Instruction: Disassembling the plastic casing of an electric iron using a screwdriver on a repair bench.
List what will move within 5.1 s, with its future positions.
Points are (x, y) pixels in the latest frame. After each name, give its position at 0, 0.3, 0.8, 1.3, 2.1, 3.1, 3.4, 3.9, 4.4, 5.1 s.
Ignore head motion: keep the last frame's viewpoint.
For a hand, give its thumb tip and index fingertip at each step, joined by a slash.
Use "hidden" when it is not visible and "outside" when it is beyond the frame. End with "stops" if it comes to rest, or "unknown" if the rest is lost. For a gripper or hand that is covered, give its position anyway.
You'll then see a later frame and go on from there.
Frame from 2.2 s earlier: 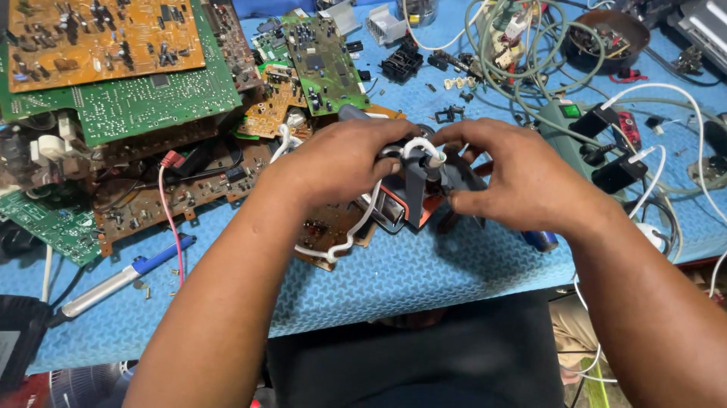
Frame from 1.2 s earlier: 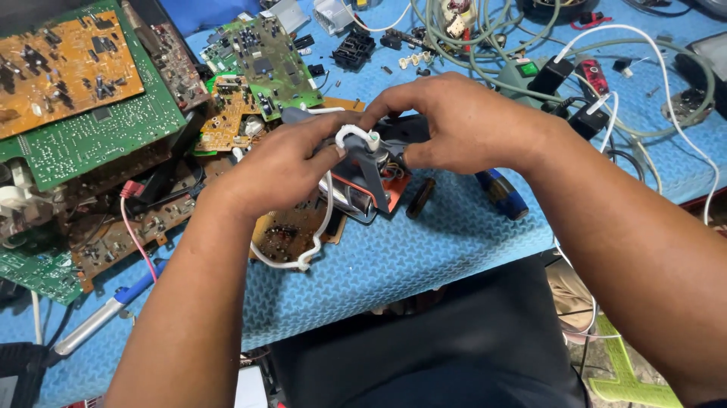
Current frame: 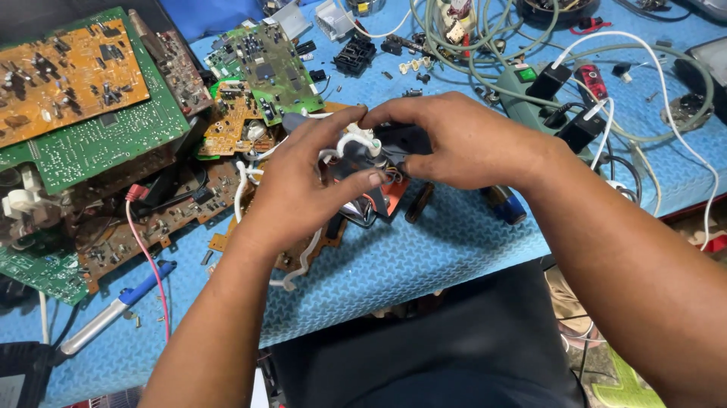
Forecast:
gray plastic rear cover of the iron: (403, 141) (409, 143) (414, 141) (420, 149) (417, 137) (415, 137) stops
long screwdriver with blue and black handle: (498, 196) (498, 196) (498, 196) (479, 181) (525, 258) (513, 248) (514, 247) (528, 224) (528, 215) (532, 221)
left hand: (377, 176)/(363, 112) (366, 144)/(372, 122) (359, 146)/(356, 137) (394, 166)/(389, 141) (403, 158)/(380, 134) (403, 160)/(378, 135) (404, 159)/(380, 134) stops
right hand: (406, 166)/(365, 121) (415, 171)/(372, 124) (470, 207)/(475, 169) (478, 207)/(475, 174) (528, 286)/(530, 249) (514, 272)/(517, 236) (519, 272)/(521, 236) (536, 249)/(537, 212) (536, 234)/(532, 197) (545, 232)/(532, 210)

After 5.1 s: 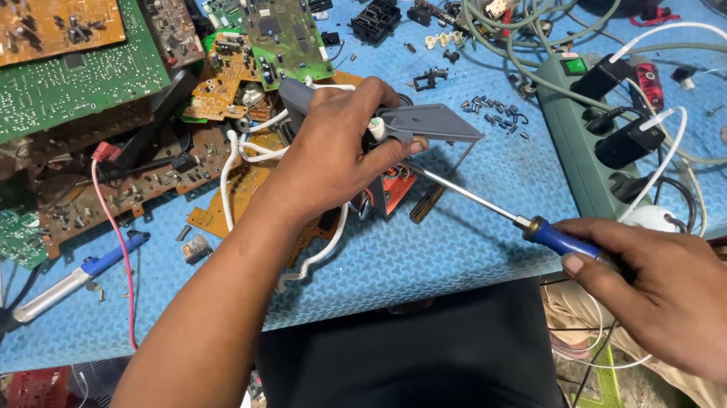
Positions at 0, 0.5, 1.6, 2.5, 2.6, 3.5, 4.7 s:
long screwdriver with blue and black handle: (557, 239) (567, 239) (555, 227) (559, 231) (562, 223) (555, 237) (547, 249)
right hand: (572, 256)/(559, 227) (571, 276)/(560, 218) (570, 238)/(563, 225) (565, 253)/(557, 220) (570, 253)/(566, 204) (574, 242)/(560, 228) (546, 274)/(550, 233)

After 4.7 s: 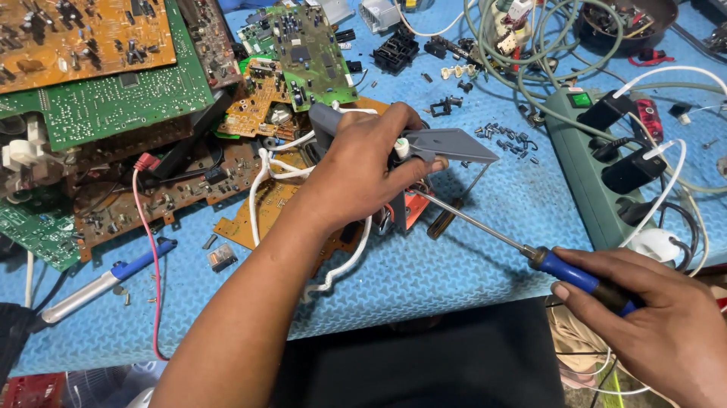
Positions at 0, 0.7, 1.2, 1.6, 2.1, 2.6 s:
right hand: (559, 292)/(562, 253) (554, 292)/(556, 257) (560, 285)/(548, 263) (555, 292)/(552, 263) (572, 310)/(563, 258) (554, 282)/(546, 233)

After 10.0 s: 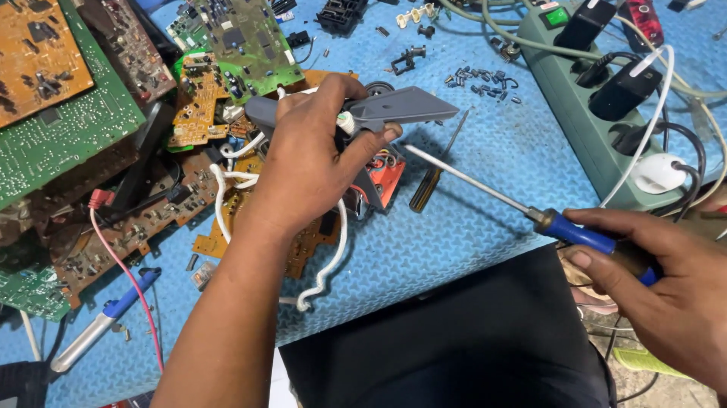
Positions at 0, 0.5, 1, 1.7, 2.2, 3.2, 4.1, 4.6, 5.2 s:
long screwdriver with blue and black handle: (570, 230) (493, 153) (479, 137) (479, 137) (479, 137) (490, 143) (582, 246) (559, 238) (549, 234)
left hand: (389, 132)/(361, 109) (387, 130)/(360, 110) (389, 127)/(360, 109) (387, 127)/(361, 106) (386, 126)/(359, 106) (389, 139)/(360, 111) (388, 140)/(377, 89) (379, 166)/(381, 79) (375, 165)/(383, 79)
right hand: (576, 252)/(575, 214) (496, 187)/(495, 137) (425, 184)/(429, 161) (384, 165)/(386, 166) (389, 165)/(391, 177) (492, 171)/(500, 125) (578, 266)/(582, 231) (550, 264)/(550, 228) (540, 264)/(533, 228)

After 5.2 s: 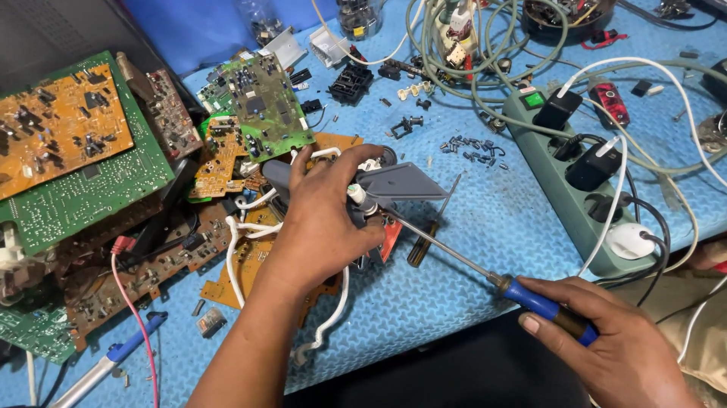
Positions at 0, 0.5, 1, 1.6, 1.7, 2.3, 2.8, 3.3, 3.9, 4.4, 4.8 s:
gray and orange electric iron with white cord: (349, 219) (347, 219) (346, 221) (345, 219) (345, 221) (343, 218) (347, 219) (318, 222) (337, 219) (343, 217) (348, 217)
long screwdriver with blue and black handle: (528, 297) (529, 301) (545, 280) (546, 269) (547, 266) (542, 264) (541, 273) (549, 262) (540, 269) (545, 270) (552, 268)
left hand: (376, 229)/(385, 159) (377, 227)/(383, 160) (378, 222)/(384, 166) (369, 211)/(383, 169) (368, 214)/(382, 171) (368, 210)/(379, 168) (376, 223)/(381, 164) (373, 228)/(345, 185) (382, 225)/(369, 241) (388, 226)/(365, 245) (379, 222)/(364, 231)
right hand: (527, 322)/(520, 287) (529, 325)/(522, 290) (562, 294)/(553, 255) (563, 283)/(555, 262) (564, 287)/(557, 249) (557, 286)/(558, 251) (555, 293)/(553, 259) (561, 284)/(560, 245) (553, 286)/(552, 250) (558, 285)/(556, 250) (561, 280)/(558, 245)

